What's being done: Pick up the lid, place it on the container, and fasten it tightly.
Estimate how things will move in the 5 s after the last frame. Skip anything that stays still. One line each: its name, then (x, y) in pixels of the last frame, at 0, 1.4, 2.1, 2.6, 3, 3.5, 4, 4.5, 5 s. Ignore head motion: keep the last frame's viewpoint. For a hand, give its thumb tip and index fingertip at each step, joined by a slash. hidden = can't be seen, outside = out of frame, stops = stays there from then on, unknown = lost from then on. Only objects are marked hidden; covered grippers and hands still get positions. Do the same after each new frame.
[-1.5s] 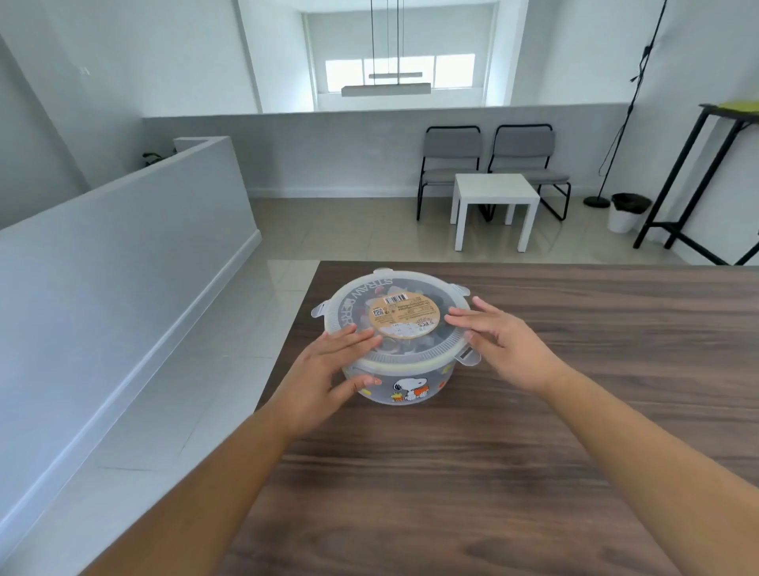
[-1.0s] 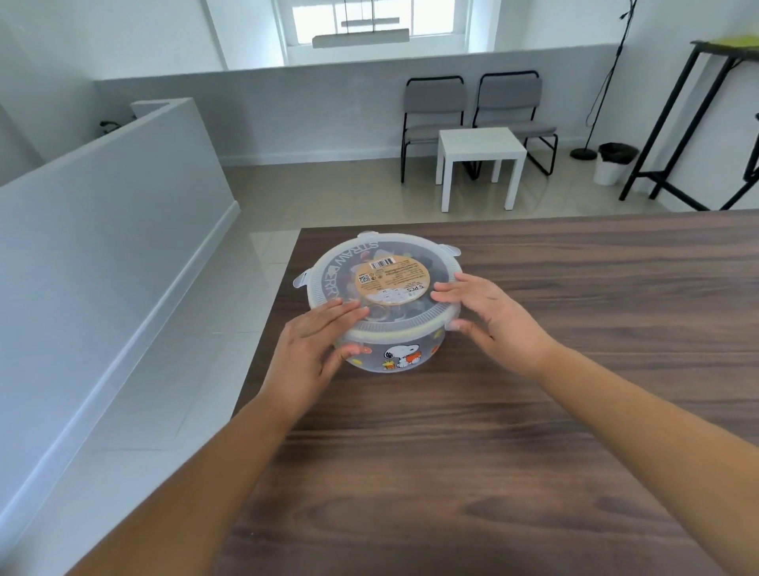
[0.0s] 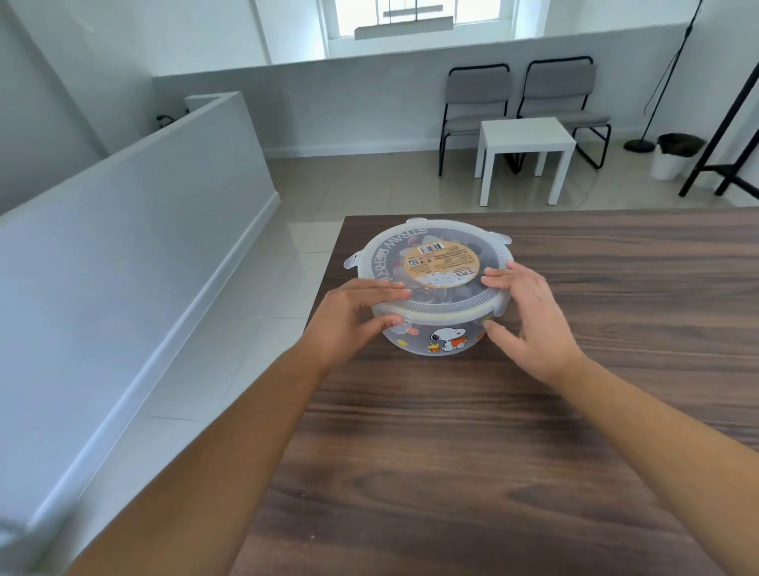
round clear plastic Snoopy container with lid: (434, 283) (450, 283) (459, 288) (463, 289) (463, 287) (463, 287) (464, 289) (466, 292) (469, 295)
left hand: (401, 318)/(409, 288) (410, 300)/(410, 275) (406, 277)/(405, 254) (416, 321)/(424, 286) (402, 316)/(426, 287) (404, 313)/(419, 286) (431, 325)/(440, 298) (402, 284)/(414, 268) (422, 312)/(435, 290)
right hand: (485, 323)/(483, 282) (491, 324)/(480, 296) (433, 330)/(436, 291) (497, 337)/(480, 289) (494, 342)/(476, 291) (484, 342)/(479, 293) (514, 330)/(497, 291) (465, 342)/(466, 302) (467, 340)/(461, 291)

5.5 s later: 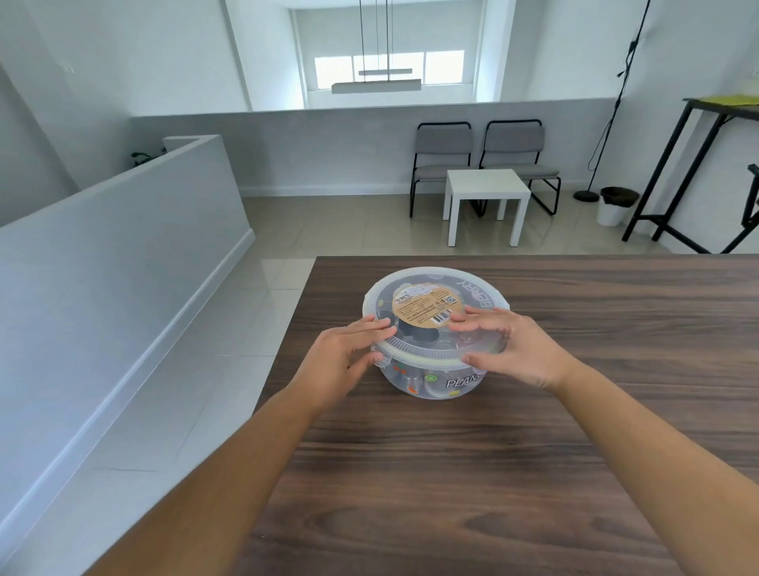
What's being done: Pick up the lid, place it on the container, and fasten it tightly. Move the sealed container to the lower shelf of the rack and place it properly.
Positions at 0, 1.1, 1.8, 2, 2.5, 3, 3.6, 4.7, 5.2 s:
round clear plastic Snoopy container with lid: (434, 329) (433, 328) (433, 325) (435, 326) (432, 325) (235, 427) hidden hidden hidden
left hand: (379, 353)/(392, 325) (403, 313)/(390, 285) (408, 308)/(390, 279) (407, 308)/(392, 278) (409, 314)/(377, 282) (177, 441)/(99, 405) unknown
right hand: (461, 361)/(446, 326) (464, 322)/(464, 294) (465, 307)/(475, 281) (466, 309)/(472, 284) (467, 306)/(467, 278) (255, 372)/(255, 323) unknown

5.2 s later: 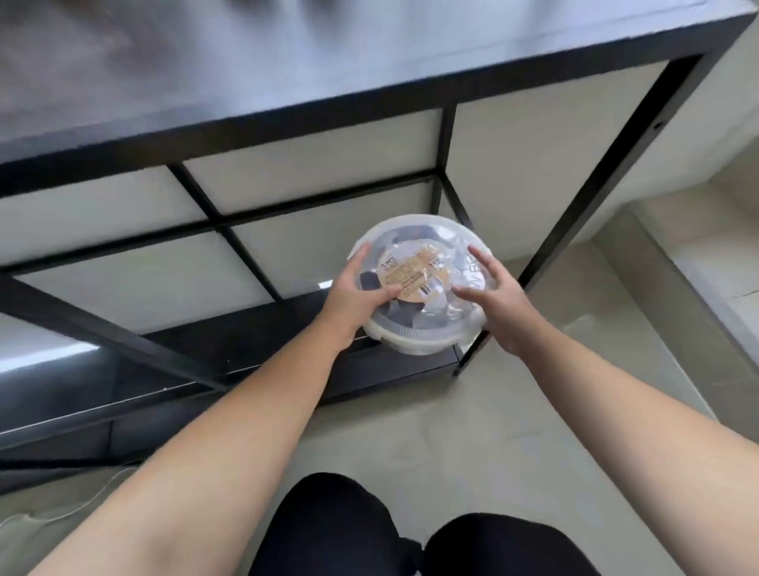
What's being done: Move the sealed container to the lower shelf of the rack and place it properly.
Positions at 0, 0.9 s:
round clear plastic Snoopy container with lid: (420, 283) (427, 257)
right hand: (452, 292)/(464, 248) (464, 272)/(474, 229)

